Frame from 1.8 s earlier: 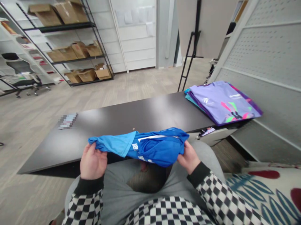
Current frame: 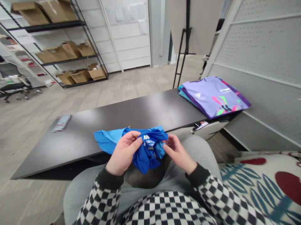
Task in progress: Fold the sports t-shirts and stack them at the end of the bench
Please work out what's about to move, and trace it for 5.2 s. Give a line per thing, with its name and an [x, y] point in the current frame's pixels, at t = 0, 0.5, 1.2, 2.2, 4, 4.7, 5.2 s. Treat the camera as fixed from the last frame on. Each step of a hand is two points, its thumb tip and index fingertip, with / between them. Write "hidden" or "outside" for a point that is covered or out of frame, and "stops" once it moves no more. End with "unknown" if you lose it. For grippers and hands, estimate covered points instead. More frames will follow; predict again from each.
blue sports t-shirt: [141, 147] [154, 168] [154, 149] [147, 146] [144, 127] stops
left hand: [142, 138]/[142, 137] [140, 157]/[139, 157] [117, 130]/[114, 139] [97, 140]/[99, 141] [132, 103]/[129, 102] stops
right hand: [163, 146]/[162, 137] [176, 141]/[174, 143] [187, 127]/[187, 132] unknown

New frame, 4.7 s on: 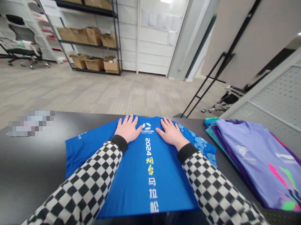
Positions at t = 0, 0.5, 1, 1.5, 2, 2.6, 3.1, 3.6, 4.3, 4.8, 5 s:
blue sports t-shirt: [147, 166] [147, 165] [145, 166] [143, 163] [144, 163] [144, 162] [143, 162] [144, 162] [141, 162] [144, 164] [144, 164]
left hand: [142, 125]/[137, 117] [141, 125]/[137, 118] [141, 124]/[136, 118] [164, 125]/[163, 118] [166, 127]/[165, 120] [166, 126]/[164, 119] [166, 126]/[164, 119] [171, 129]/[171, 122] [181, 141]/[180, 129] [167, 124]/[164, 119] [118, 131]/[116, 123]
right hand: [156, 128]/[161, 119] [162, 126]/[165, 121] [167, 126]/[173, 121] [168, 126]/[174, 121] [198, 129]/[197, 134] [197, 136]/[198, 136] [197, 131]/[200, 132] [197, 128]/[199, 132] [184, 138]/[188, 130] [183, 138]/[187, 129] [182, 136]/[186, 128]

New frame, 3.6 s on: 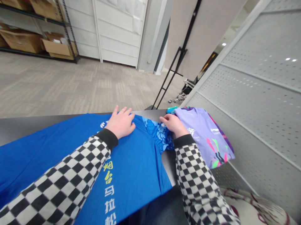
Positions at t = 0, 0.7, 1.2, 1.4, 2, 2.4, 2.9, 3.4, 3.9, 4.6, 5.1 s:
blue sports t-shirt: [107, 166] [102, 168] [106, 168] [107, 168] [104, 169] [94, 189] [95, 188] [96, 185] [87, 191] [96, 185] [103, 168]
left hand: [135, 123]/[135, 115] [145, 134]/[145, 122] [128, 119]/[126, 113] [53, 140]/[54, 128] [6, 163]/[1, 144] outside outside/[22, 224] outside/[18, 223] outside/[2, 221] [50, 165]/[50, 144] [80, 142]/[70, 128]
right hand: [160, 118]/[162, 122] [148, 130]/[152, 121] [148, 130]/[153, 120] [147, 128]/[152, 119] [154, 125]/[155, 117] [164, 180]/[167, 184] [167, 187]/[166, 190] [176, 180]/[176, 177] [175, 187]/[174, 177] [142, 147]/[145, 132] [121, 133]/[128, 121]

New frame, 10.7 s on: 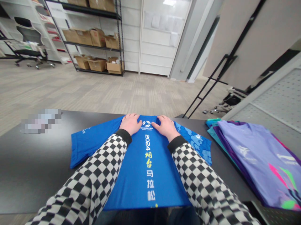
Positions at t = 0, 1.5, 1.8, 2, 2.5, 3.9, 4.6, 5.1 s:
blue sports t-shirt: [147, 160] [144, 155] [145, 157] [145, 158] [132, 169] [128, 161] [127, 168] [126, 169]
right hand: [152, 122]/[156, 117] [203, 137]/[205, 141] [203, 137]/[205, 141] [202, 133]/[203, 137] [144, 115]/[147, 113] [154, 128]/[151, 121] stops

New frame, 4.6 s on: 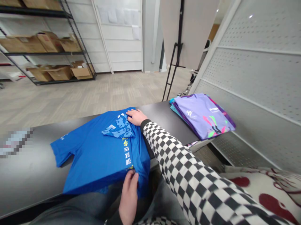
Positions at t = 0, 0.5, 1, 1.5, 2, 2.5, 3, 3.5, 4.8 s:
blue sports t-shirt: [111, 152] [110, 152] [111, 151] [113, 149] [113, 149] [113, 148] stops
left hand: [138, 174]/[140, 174] [142, 173]/[142, 176] [144, 168]/[145, 172] [151, 166]/[148, 164] [143, 167]/[144, 171] [152, 169]/[152, 173] [143, 172]/[141, 171] [140, 171]/[141, 172] [139, 194]/[137, 193]

